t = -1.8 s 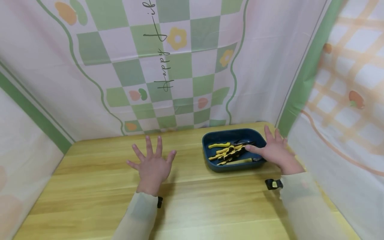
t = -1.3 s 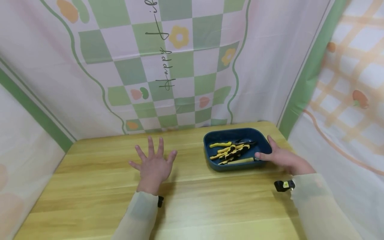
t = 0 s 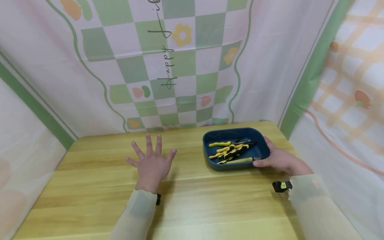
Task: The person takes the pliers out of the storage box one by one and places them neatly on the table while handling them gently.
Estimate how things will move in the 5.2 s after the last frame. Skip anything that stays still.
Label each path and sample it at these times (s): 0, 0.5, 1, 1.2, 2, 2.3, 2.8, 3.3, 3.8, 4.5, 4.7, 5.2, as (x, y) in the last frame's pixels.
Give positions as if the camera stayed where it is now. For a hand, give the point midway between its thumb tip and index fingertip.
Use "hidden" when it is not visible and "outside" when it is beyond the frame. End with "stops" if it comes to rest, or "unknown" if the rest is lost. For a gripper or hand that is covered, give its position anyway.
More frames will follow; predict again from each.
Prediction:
dark blue plastic storage box: (236, 148) (229, 149) (219, 148) (215, 149) (202, 149) (199, 150) stops
yellow and black needle-nose pliers: (229, 143) (229, 143) (229, 143) (229, 143) (229, 143) (229, 143) (229, 143) (229, 143) (229, 143) (229, 143) (229, 143) (197, 146)
left hand: (175, 142) (175, 143) (173, 143) (172, 144) (171, 143) (171, 143) (167, 139) (171, 139) (187, 135) (205, 138) (202, 141) (203, 143)
right hand: (268, 149) (260, 148) (249, 148) (246, 149) (232, 149) (229, 150) stops

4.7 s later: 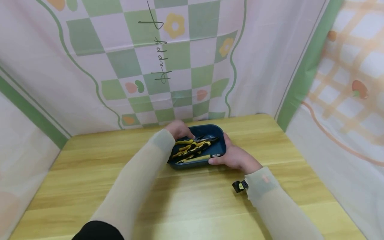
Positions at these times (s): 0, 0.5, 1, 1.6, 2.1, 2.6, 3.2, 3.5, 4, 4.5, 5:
yellow and black needle-nose pliers: (192, 141) (193, 142) (196, 141) (192, 142) (189, 143) (187, 142) (183, 132) (174, 121) (157, 125) (150, 141) (147, 151)
left hand: (199, 135) (200, 138) (199, 146) (193, 150) (191, 150) (194, 145) (192, 135) (182, 125) (164, 128) (155, 145) (154, 161)

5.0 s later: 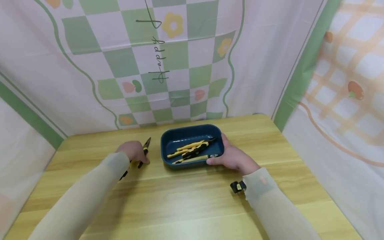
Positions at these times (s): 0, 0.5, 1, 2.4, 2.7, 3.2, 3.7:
yellow and black needle-nose pliers: (145, 151) (145, 156) (146, 157) (110, 161) (100, 162) (88, 164) (72, 168)
left hand: (152, 161) (155, 164) (156, 161) (116, 182) (106, 182) (92, 182) (75, 185)

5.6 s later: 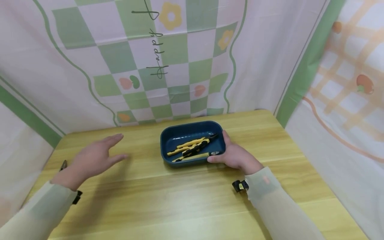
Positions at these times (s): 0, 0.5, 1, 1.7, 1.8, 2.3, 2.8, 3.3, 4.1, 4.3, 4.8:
left hand: (132, 145) (146, 132) (177, 131) (197, 128) (198, 130) (208, 135) (207, 149) (202, 148) (197, 149) (197, 147) (199, 141)

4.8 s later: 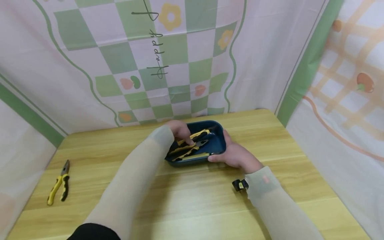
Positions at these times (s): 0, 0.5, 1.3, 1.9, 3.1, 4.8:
orange-yellow and black combination pliers: (196, 136) (199, 134) (176, 113) (149, 124) (144, 146) (120, 156)
left hand: (199, 141) (203, 140) (179, 125) (154, 133) (150, 153) (128, 165)

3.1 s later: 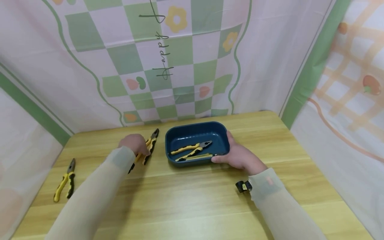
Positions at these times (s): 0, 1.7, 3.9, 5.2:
orange-yellow and black combination pliers: (148, 145) (125, 155) hidden (81, 179)
left hand: (153, 153) (133, 165) unknown

